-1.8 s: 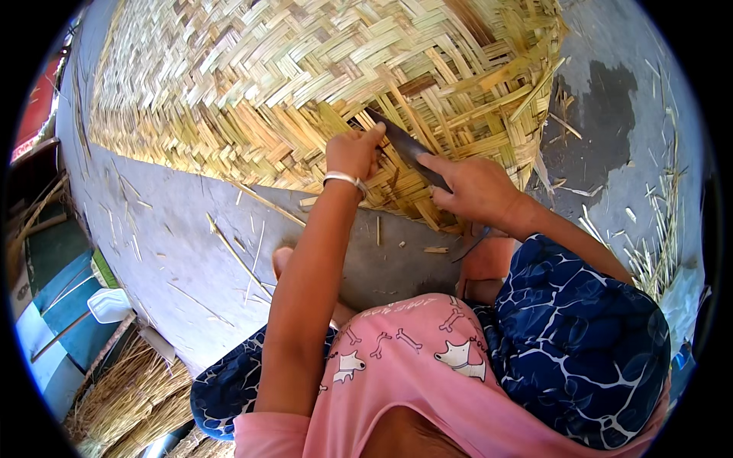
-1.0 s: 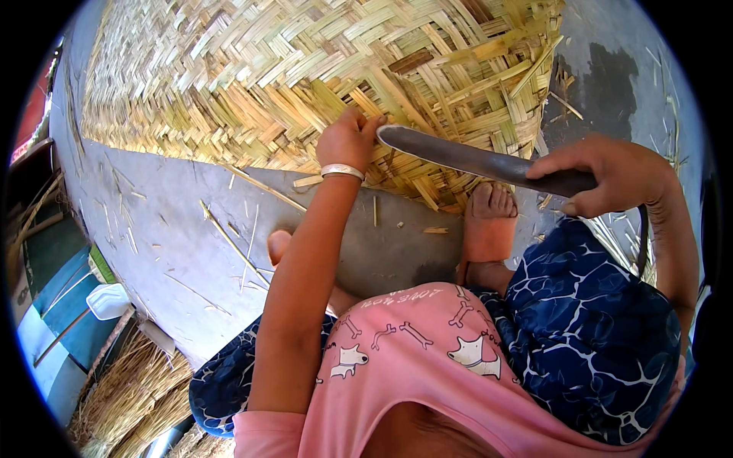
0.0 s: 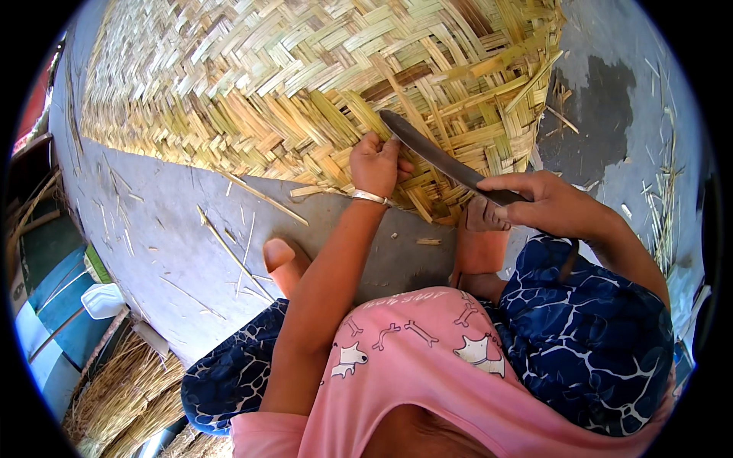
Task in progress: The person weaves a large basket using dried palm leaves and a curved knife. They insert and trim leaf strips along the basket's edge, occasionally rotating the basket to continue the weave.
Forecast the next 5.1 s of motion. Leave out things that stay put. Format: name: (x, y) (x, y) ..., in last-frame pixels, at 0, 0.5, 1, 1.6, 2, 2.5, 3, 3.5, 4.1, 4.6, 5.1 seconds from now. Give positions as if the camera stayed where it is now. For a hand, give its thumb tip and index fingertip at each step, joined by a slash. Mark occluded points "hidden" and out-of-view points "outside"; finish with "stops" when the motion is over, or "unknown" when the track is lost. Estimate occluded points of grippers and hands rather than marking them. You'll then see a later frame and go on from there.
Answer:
curved dark metal knife: (441, 159) (424, 145) (418, 144) (484, 140) (452, 99) (436, 86) (449, 89) (423, 201) (447, 166) (456, 158) (460, 159)
left hand: (396, 138)/(395, 149) (378, 120)/(383, 133) (385, 121)/(387, 136) (392, 140)/(375, 149) (412, 142)/(421, 137) (416, 158)/(409, 152) (418, 142)/(412, 152) (415, 143)/(407, 145) (408, 138)/(412, 143) (410, 137)/(410, 145) (404, 130)/(406, 142)
right hand: (504, 215)/(481, 187) (461, 193)/(448, 160) (446, 186)/(433, 151) (552, 204)/(526, 166) (515, 184)/(489, 136) (473, 138)/(457, 103) (497, 167)/(474, 119) (500, 262)/(468, 229) (512, 227)/(487, 199) (505, 211)/(490, 181) (512, 203)/(490, 178)

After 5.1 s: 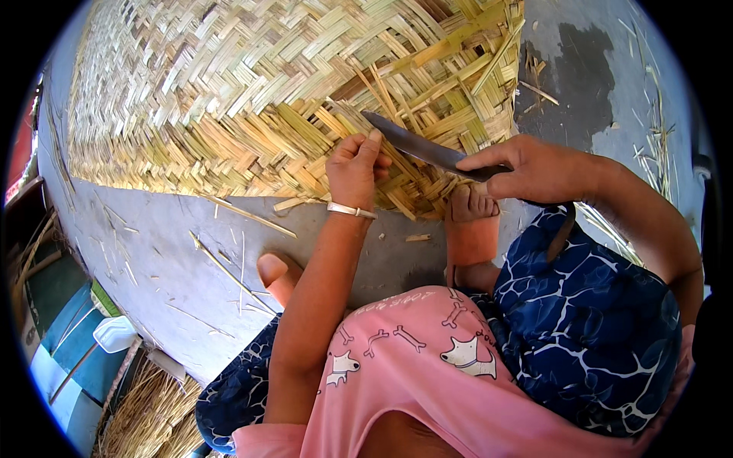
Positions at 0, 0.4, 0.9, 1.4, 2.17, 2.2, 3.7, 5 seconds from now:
curved dark metal knife: (433, 152) (417, 149) (410, 145) (431, 139) (437, 89) (436, 90) (461, 156) (431, 140)
left hand: (374, 131)/(378, 143) (371, 122)/(380, 139) (371, 126)/(376, 144) (388, 145)/(368, 158) (396, 154)/(396, 149) (397, 154)/(397, 149) (413, 142)/(405, 143) (403, 131)/(393, 146)
right hand: (492, 191)/(468, 167) (460, 197)/(443, 163) (448, 190)/(432, 155) (488, 191)/(460, 154) (496, 156)/(471, 115) (493, 155)/(469, 114) (522, 201)/(498, 174) (471, 182)/(452, 152)

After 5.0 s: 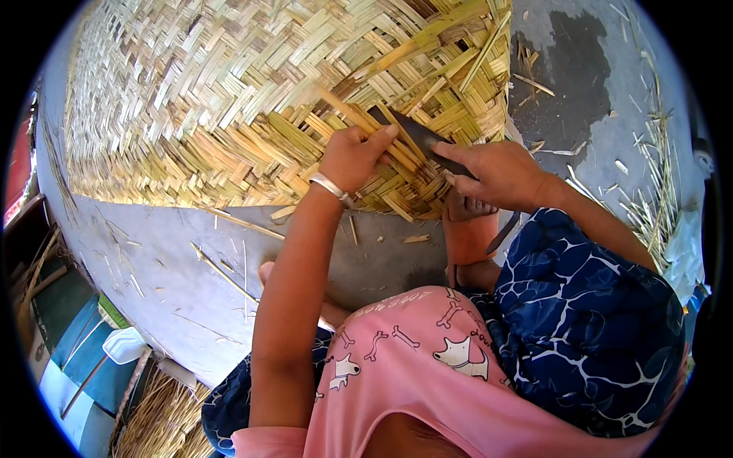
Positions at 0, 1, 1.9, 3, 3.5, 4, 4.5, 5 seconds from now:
curved dark metal knife: (424, 139) (462, 168) (460, 163) (463, 162) (434, 141) (519, 153) (462, 136) (432, 177)
left hand: (394, 131)/(386, 147) (368, 123)/(377, 137) (387, 131)/(391, 144) (400, 139)/(378, 151) (405, 138)/(378, 154) (403, 135)/(378, 148) (401, 153)/(377, 163) (359, 223)/(342, 226)
right hand: (467, 180)/(446, 149) (381, 128)/(401, 135) (398, 131)/(408, 137) (395, 118)/(402, 115) (488, 199)/(458, 151) (600, 213)/(571, 175) (536, 198)/(515, 164) (513, 180)/(484, 168)

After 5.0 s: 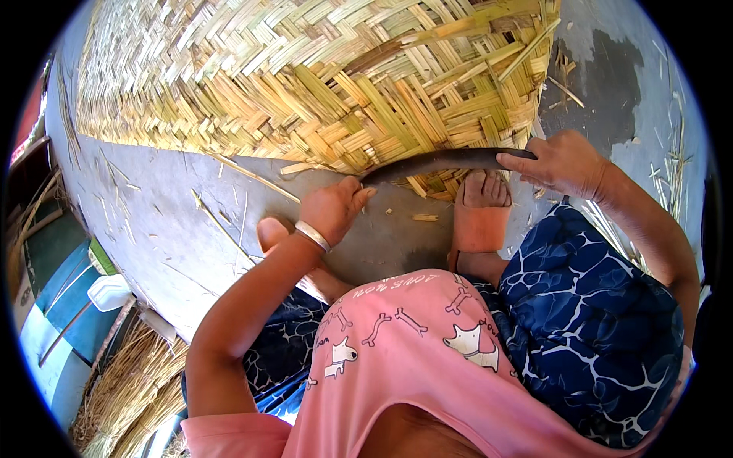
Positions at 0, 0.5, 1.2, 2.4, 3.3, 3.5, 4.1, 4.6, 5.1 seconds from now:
curved dark metal knife: (452, 158) (414, 134) (343, 66) (397, 86) (447, 83) (443, 78) (409, 97) (443, 80) (446, 71)
left hand: (370, 192)/(352, 192) (352, 185)/(336, 191) (316, 106)/(301, 114) (373, 114)/(360, 120) (423, 186)/(440, 142) (422, 186)/(439, 144) (438, 172)/(448, 139) (451, 166)/(455, 129) (455, 161)/(456, 120)
right hand: (532, 177)/(506, 160) (494, 114)/(452, 118) (400, 99)/(383, 72) (431, 184)/(413, 133) (507, 130)/(501, 87) (510, 124)/(496, 83) (465, 114)/(454, 83) (479, 110)/(460, 72) (483, 108)/(475, 74)

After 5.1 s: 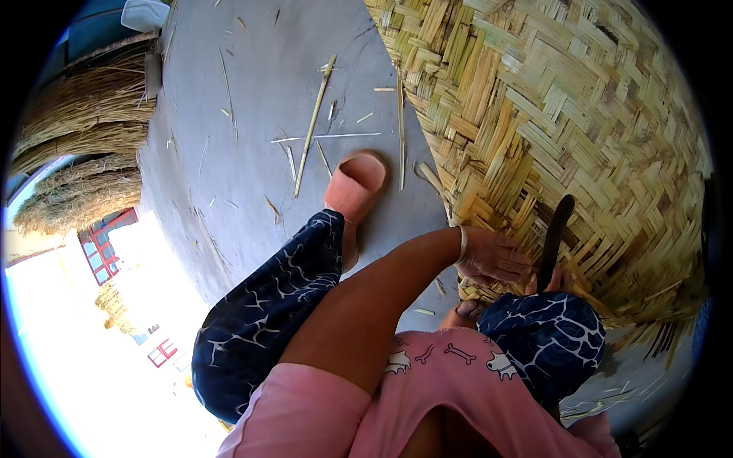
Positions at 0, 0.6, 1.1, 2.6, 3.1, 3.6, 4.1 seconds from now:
curved dark metal knife: (552, 243) (549, 250) (555, 247) (563, 229) (591, 222) (605, 233) (568, 240)
left hand: (490, 286)/(519, 276) (484, 285)/(517, 277) (488, 286)/(520, 279) (327, 273)/(320, 264) (370, 325)/(357, 318) (317, 320)/(297, 322) (310, 322)/(295, 320)
right hand: (533, 283)/(556, 267) (531, 284)/(551, 270) (534, 276)/(561, 267) (563, 264)/(574, 251) (591, 251)/(602, 242) (602, 261)/(607, 239) (568, 267)/(574, 269)

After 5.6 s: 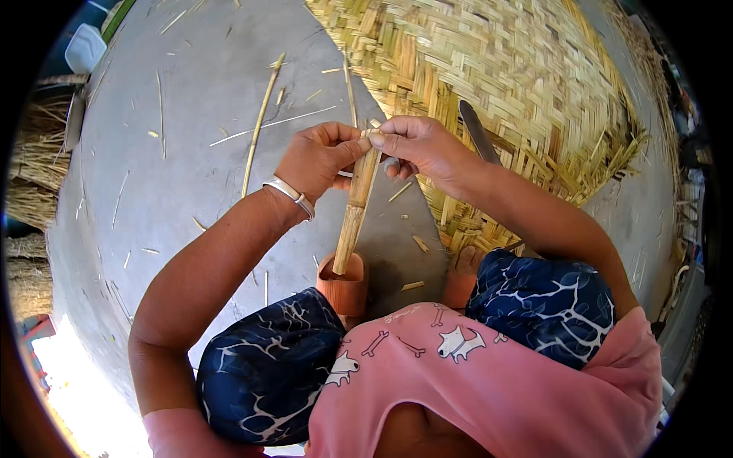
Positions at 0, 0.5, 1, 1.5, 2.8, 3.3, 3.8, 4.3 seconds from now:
curved dark metal knife: (481, 140) (481, 140) (481, 140) (481, 140) (503, 162) (500, 161) (508, 167) (497, 159)
short flat dried leaf strip: (357, 202) (433, 182) (442, 185) (382, 107) (460, 132) (457, 126) (463, 119) (469, 124)
left hand: (367, 139)/(367, 144) (415, 200)/(406, 198) (424, 211)/(421, 208) (381, 124)/(376, 124) (448, 153)/(447, 152) (448, 143)/(440, 144) (457, 118)/(449, 130) (456, 127)/(453, 135)
right hand: (374, 135)/(374, 150) (430, 142)/(429, 155) (419, 181)/(417, 184) (416, 260)/(415, 252) (510, 222)/(515, 194) (502, 215)/(507, 190) (519, 231)/(508, 210) (492, 212)/(490, 194)

